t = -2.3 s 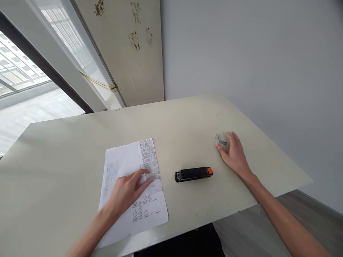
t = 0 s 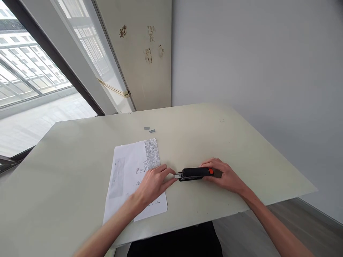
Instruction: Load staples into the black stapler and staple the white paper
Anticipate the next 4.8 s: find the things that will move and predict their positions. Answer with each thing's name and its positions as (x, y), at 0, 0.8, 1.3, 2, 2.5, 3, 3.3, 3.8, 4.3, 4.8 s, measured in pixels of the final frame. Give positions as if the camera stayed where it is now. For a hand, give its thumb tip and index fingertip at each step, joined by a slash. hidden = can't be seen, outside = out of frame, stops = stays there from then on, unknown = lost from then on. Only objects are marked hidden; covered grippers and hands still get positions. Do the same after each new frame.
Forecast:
black stapler: (197, 173) (198, 174) (199, 175) (199, 171) (200, 170) (198, 173) (197, 176) (189, 181) (177, 184) (174, 190)
white paper with writing: (136, 180) (136, 180) (136, 180) (136, 180) (136, 180) (136, 180) (136, 180) (135, 189) (142, 193) (144, 196)
small strip of staples: hidden hidden (135, 179) (170, 176) (175, 175) hidden hidden hidden hidden hidden
left hand: (196, 173)/(193, 172) (159, 173)/(164, 162) (157, 174)/(157, 174) (187, 175)/(189, 172) (193, 175)/(191, 173) (201, 176)/(197, 175) (204, 172)/(197, 171) (170, 234)/(168, 192) (154, 224)/(179, 204) (182, 241)/(185, 204)
right hand: (220, 174)/(217, 167) (221, 173)/(218, 166) (222, 173)/(218, 166) (221, 171)/(218, 165) (221, 171)/(218, 165) (221, 170)/(218, 166) (220, 172)/(217, 167) (208, 161)/(202, 155) (190, 163)/(185, 153) (188, 167)/(183, 156)

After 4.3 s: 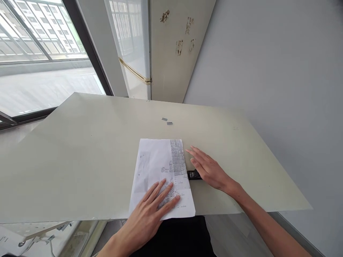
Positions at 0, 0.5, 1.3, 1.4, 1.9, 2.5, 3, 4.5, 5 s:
black stapler: (197, 175) (196, 180) (198, 179) (198, 179) (195, 180) (203, 175) (212, 176) (217, 171) (248, 178)
white paper with writing: (161, 176) (165, 179) (169, 181) (169, 181) (170, 181) (166, 177) (158, 175) (171, 163) (223, 153)
left hand: (169, 206)/(198, 193) (196, 225)/(202, 194) (206, 203)/(213, 183) (206, 203)/(213, 183) (206, 204)/(215, 182) (201, 194)/(210, 178) (168, 181)/(175, 161) (191, 171)/(198, 153) (251, 161)/(250, 148)
right hand: (210, 158)/(204, 147) (208, 161)/(202, 150) (211, 157)/(207, 150) (211, 158)/(207, 150) (210, 161)/(205, 151) (220, 163)/(213, 156) (237, 179)/(233, 171) (242, 177)/(239, 170) (275, 190)/(279, 182)

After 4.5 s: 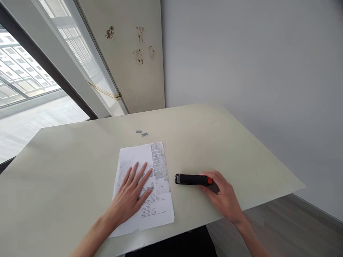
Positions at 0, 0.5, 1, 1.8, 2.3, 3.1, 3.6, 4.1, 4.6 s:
black stapler: (195, 180) (227, 179) (186, 166) (151, 162) (153, 165) (151, 167) (151, 168) (142, 180) (150, 168)
white paper with writing: (143, 186) (203, 157) (211, 166) stops
left hand: (169, 187)/(171, 166) (231, 158)/(228, 145) (168, 152)/(171, 153) (159, 166)/(161, 161) (160, 164)/(160, 163) (125, 149)/(139, 151) (130, 151)/(143, 152) (143, 158)/(152, 156) (146, 160)/(149, 154)
right hand: (220, 180)/(217, 172) (253, 186)/(256, 176) (211, 167)/(211, 160) (174, 158)/(174, 152) (181, 149)/(178, 150) (180, 150)/(178, 150) (175, 162)/(174, 157) (173, 171)/(165, 176) (177, 163)/(174, 161)

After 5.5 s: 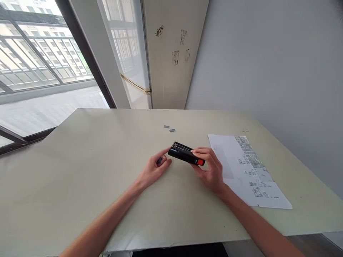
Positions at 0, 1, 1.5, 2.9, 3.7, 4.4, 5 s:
black stapler: (186, 154) (158, 137) (160, 133) (160, 133) (160, 133) (159, 135) (177, 135)
white paper with writing: (245, 169) (245, 169) (245, 169) (206, 177) (154, 196) stops
small strip of staples: (160, 161) (151, 159) (175, 167) (270, 159) stops
left hand: (190, 156)/(192, 149) (168, 141)/(176, 143) (183, 149)/(196, 157) (202, 170)/(204, 168) (201, 178)/(202, 156) stops
right hand: (208, 157)/(209, 153) (181, 133)/(181, 129) (195, 168)/(191, 160) (238, 189)/(235, 169) (225, 174)/(222, 160) (186, 138)/(183, 126) (198, 135)/(198, 128)

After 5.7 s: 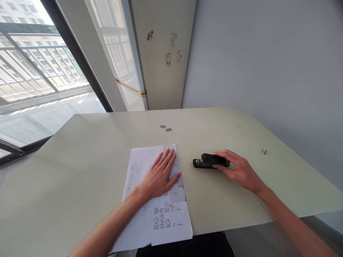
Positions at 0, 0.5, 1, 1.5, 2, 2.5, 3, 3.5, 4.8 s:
left hand: (198, 172)/(196, 149) (197, 171)/(195, 149) (194, 166)/(194, 147) (190, 167)/(183, 144) (187, 163)/(183, 146) (186, 161)/(184, 145) (190, 165)/(184, 144) (189, 165)/(185, 144) (179, 162)/(179, 143)
right hand: (233, 161)/(228, 154) (232, 165)/(226, 157) (233, 165)/(227, 156) (233, 165)/(227, 156) (232, 165)/(228, 156) (233, 165)/(229, 157) (233, 165)/(229, 158) (233, 165)/(228, 158) (234, 147)/(225, 148)

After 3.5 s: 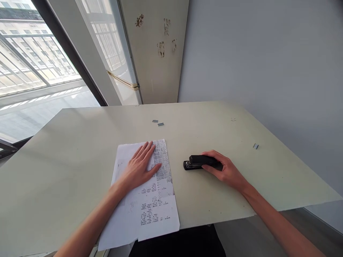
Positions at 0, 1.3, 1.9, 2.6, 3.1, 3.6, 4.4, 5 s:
black stapler: (203, 163) (197, 158) (197, 158) (197, 158) (197, 157) (197, 155) (199, 156) (199, 156)
small strip of staples: (161, 124) (161, 124) (161, 124) (161, 124) (161, 124) (163, 133) (169, 152) (172, 160)
left hand: (178, 161)/(175, 140) (168, 159)/(168, 139) (195, 161)/(198, 154) (194, 160)/(192, 157) (184, 144)/(182, 137) (181, 123)/(180, 125) (186, 149)/(189, 147) (190, 156)/(192, 154)
right hand: (222, 161)/(218, 154) (224, 143)/(215, 144) (224, 144)/(215, 142) (214, 158)/(212, 153) stops

